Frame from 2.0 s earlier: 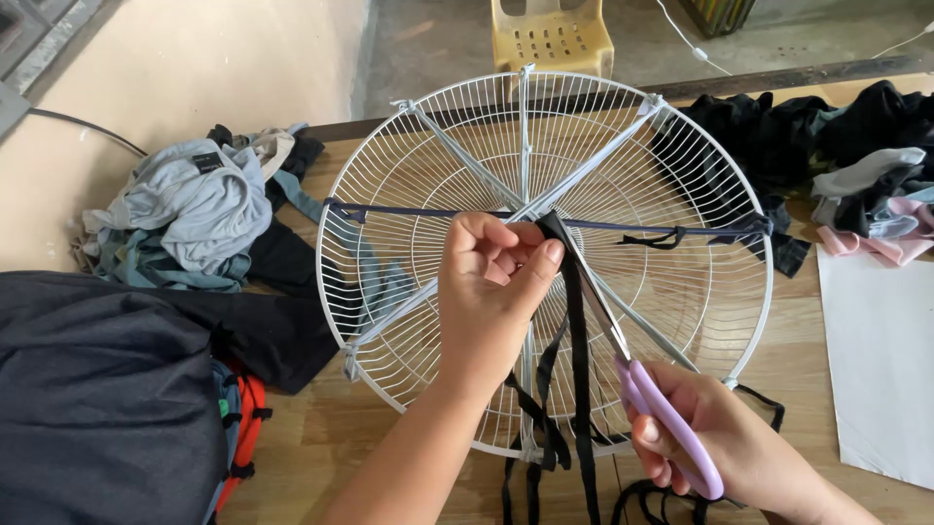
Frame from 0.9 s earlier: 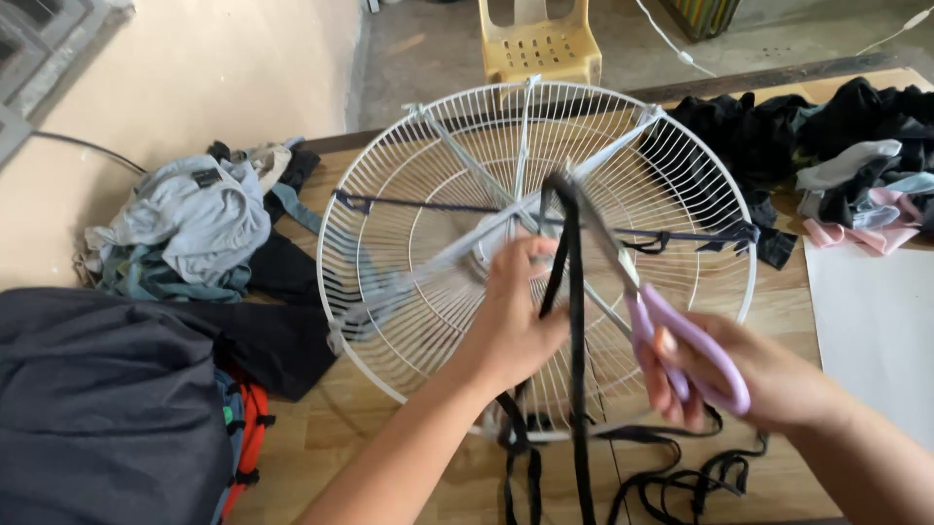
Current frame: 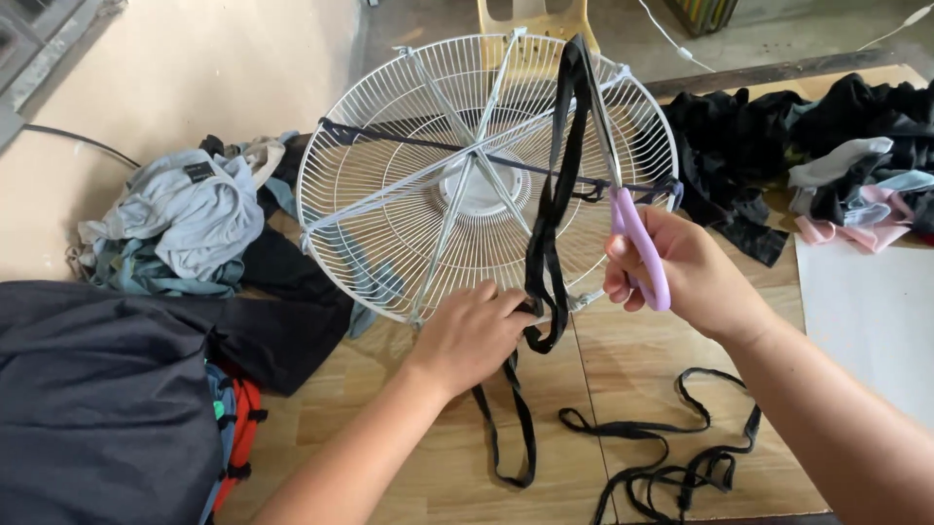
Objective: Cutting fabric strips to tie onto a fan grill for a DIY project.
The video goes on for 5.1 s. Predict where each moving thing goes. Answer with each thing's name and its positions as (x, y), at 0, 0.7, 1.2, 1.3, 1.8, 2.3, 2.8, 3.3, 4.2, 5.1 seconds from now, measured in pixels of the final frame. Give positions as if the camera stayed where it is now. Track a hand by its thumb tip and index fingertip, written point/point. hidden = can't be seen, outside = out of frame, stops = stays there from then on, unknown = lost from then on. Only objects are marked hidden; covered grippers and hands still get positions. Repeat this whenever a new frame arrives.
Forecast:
purple-handled scissors: (619, 190) (591, 299) (586, 324) (584, 331) (593, 335) (591, 338) (589, 338) (601, 342) (571, 211) (670, 208)
black fabric strip: (543, 277) (528, 292) (526, 288) (528, 289) (528, 299) (536, 308) (527, 298) (517, 298) (507, 295) (609, 282)
left hand: (518, 328)/(532, 316) (520, 234)/(527, 231) (532, 226)/(532, 208) (534, 231)/(530, 218) (557, 255)/(536, 200) (533, 235)/(552, 233) (516, 219)/(515, 215) (510, 236)/(522, 227) (502, 216)/(515, 196) (595, 281)/(610, 258)
right hand: (613, 242)/(612, 253) (595, 351)/(593, 348) (587, 374)/(589, 377) (585, 379)/(585, 378) (591, 380)/(593, 378) (587, 385)/(586, 380) (587, 385)/(587, 382) (611, 387)/(612, 395) (537, 286)/(546, 252) (631, 290)/(619, 277)

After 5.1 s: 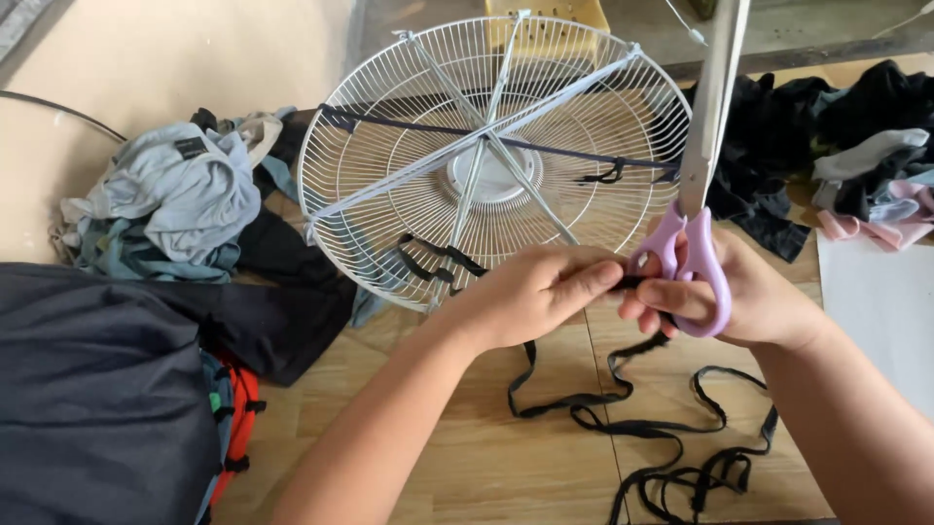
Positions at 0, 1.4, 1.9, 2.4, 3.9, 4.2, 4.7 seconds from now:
purple-handled scissors: (690, 204) (731, 176) (757, 135) (694, 152) (794, 256) (706, 238) (742, 194)
black fabric strip: (625, 284) (596, 296) (551, 279) (600, 264) (598, 249) (596, 266) (532, 319)
left hand: (611, 284)/(626, 258) (573, 313)/(579, 290) (478, 308)/(475, 297) (588, 284)/(582, 298) (590, 246)/(608, 210) (603, 270)/(622, 243) (604, 408)/(608, 414)
right hand: (648, 293)/(634, 279) (672, 259)/(670, 242) (684, 213)/(681, 206) (641, 236)/(650, 213) (714, 340)/(714, 305) (664, 301)/(677, 259) (650, 275)/(673, 247)

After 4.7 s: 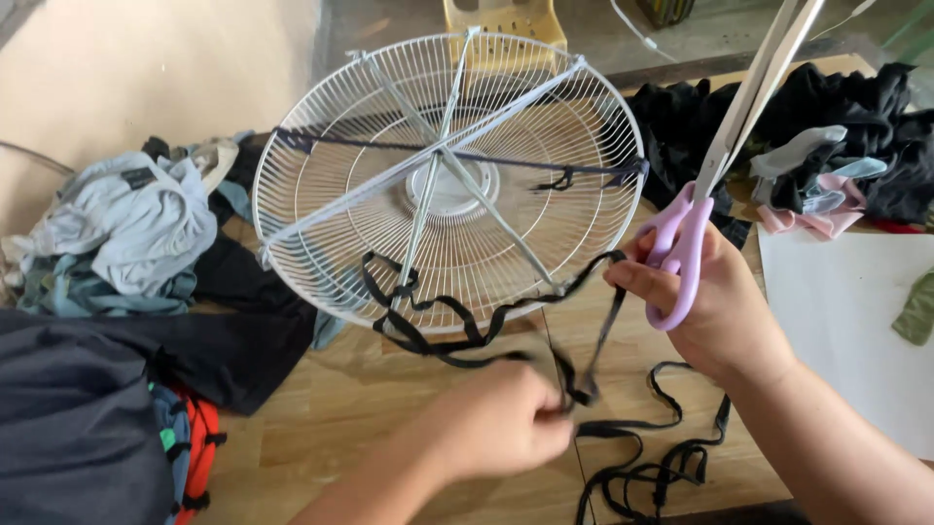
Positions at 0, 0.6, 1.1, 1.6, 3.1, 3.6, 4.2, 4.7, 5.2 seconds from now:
purple-handled scissors: (702, 193) (660, 217) (586, 342) (585, 356) (586, 361) (585, 361) (586, 365) (576, 357) (579, 352)
black fabric strip: (504, 321) (584, 303) (501, 274) (508, 275) (530, 273) (542, 276) (544, 278) (523, 284) (514, 292)
left hand: (576, 406)/(580, 413) (596, 319)/(598, 315) (503, 217)/(495, 162) (513, 255)/(510, 163) (532, 292)/(522, 183) (553, 303)/(538, 182) (553, 305)/(535, 181) (521, 251)/(501, 181) (492, 252)/(491, 227)
right hand: (617, 274)/(638, 245) (611, 284)/(632, 255) (603, 403)/(584, 395) (601, 412)/(591, 408) (600, 418)/(580, 413) (581, 418)/(574, 403) (575, 422)/(584, 414) (573, 413)/(581, 403) (581, 392)/(596, 390)

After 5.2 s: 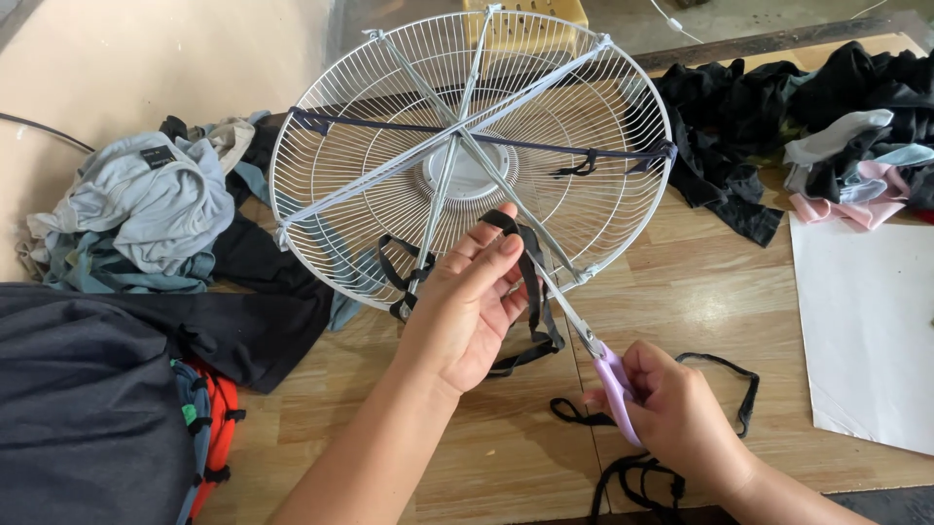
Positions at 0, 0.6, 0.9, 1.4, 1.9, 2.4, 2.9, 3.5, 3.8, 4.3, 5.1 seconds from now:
purple-handled scissors: (595, 347) (596, 363) (594, 360) (599, 352) (597, 362) (598, 351) (591, 353) (592, 351) (593, 351) (589, 350) (590, 369)
black fabric strip: (531, 284) (536, 277) (534, 278) (540, 287) (540, 283) (539, 284) (512, 283) (512, 286) (512, 286) (515, 286) (511, 279)
left hand: (509, 244)/(507, 219) (536, 261)/(504, 188) (536, 276)/(503, 180) (538, 277)/(501, 171) (545, 284)/(514, 178) (525, 256)/(529, 251) (486, 237)/(485, 181) (495, 240)/(464, 170) (485, 229)/(474, 173) (514, 265)/(456, 155) (512, 275)/(442, 145)
right hand: (598, 387)/(613, 386) (592, 419)/(604, 409) (594, 420)/(599, 396) (592, 401)/(618, 394) (592, 419)/(600, 401) (601, 403)/(606, 396) (596, 388)/(610, 387) (595, 382)/(612, 387) (596, 381)/(613, 388) (599, 399)/(603, 393) (587, 423)/(607, 416)

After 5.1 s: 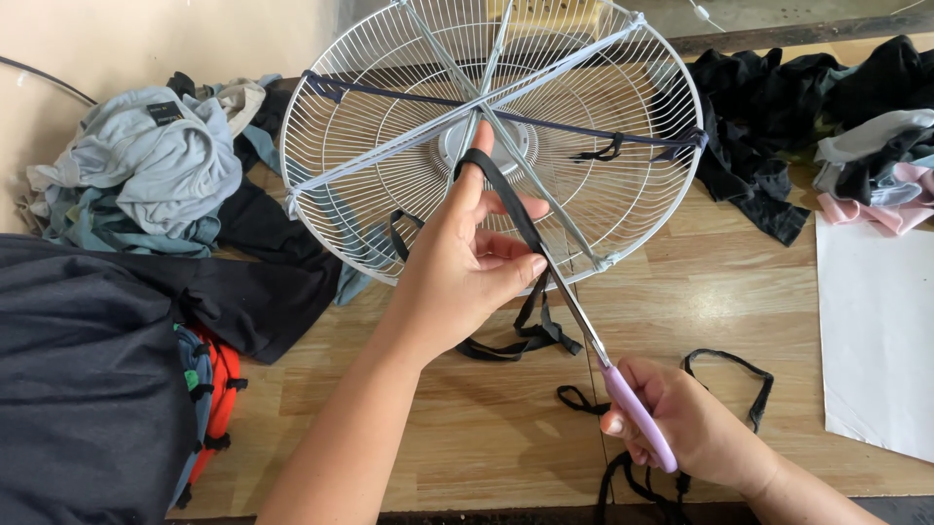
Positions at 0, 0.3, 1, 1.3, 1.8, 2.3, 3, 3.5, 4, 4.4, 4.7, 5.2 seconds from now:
black fabric strip: (539, 265) (550, 265) (562, 266) (564, 266) (565, 276) (562, 276) (559, 274) (564, 274) (567, 281) (562, 284) (561, 288) (561, 294)
left hand: (539, 261)/(475, 120) (549, 273)/(488, 131) (572, 280)/(514, 138) (571, 277)/(514, 136) (552, 248)/(515, 156) (554, 243)/(501, 145) (556, 236)/(483, 127) (560, 245)/(487, 134) (563, 263)/(495, 134) (563, 268)/(494, 131) (563, 274)/(502, 138) (565, 282)/(515, 141)

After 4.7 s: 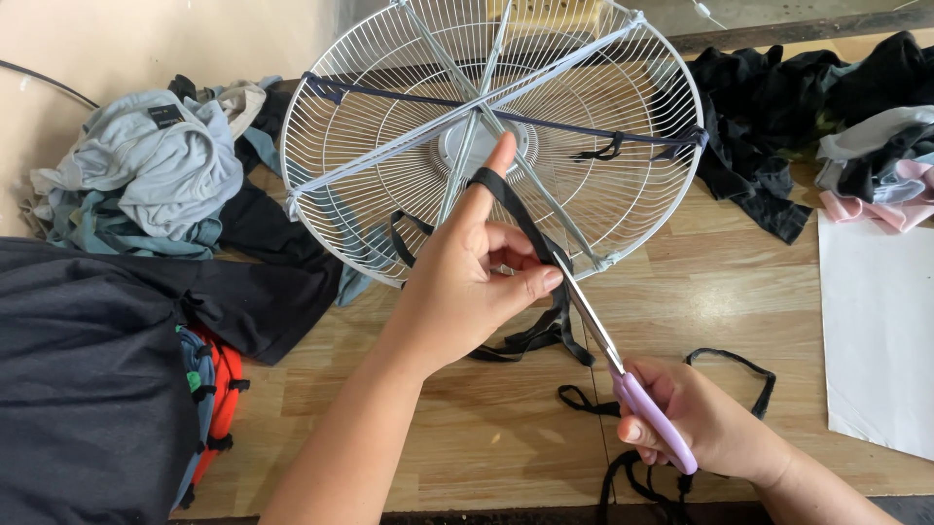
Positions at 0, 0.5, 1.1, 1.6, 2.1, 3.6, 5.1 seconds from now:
purple-handled scissors: (620, 372) (617, 367) (618, 348) (630, 360) (607, 369) (604, 367) (608, 388)
black fabric strip: (559, 287) (559, 293) (556, 271) (555, 289) (519, 287) (522, 287) (532, 288)
left hand: (560, 273)/(498, 136) (563, 281)/(512, 139) (535, 237)/(519, 165) (540, 262)/(545, 269) (509, 250)/(503, 180) (514, 253)/(484, 180) (545, 306)/(467, 161)
right hand: (612, 426)/(628, 414) (610, 422)/(625, 407) (619, 403)/(628, 395) (628, 410)/(636, 400) (603, 405)/(630, 405) (608, 399)/(621, 397) (600, 442)/(618, 427)

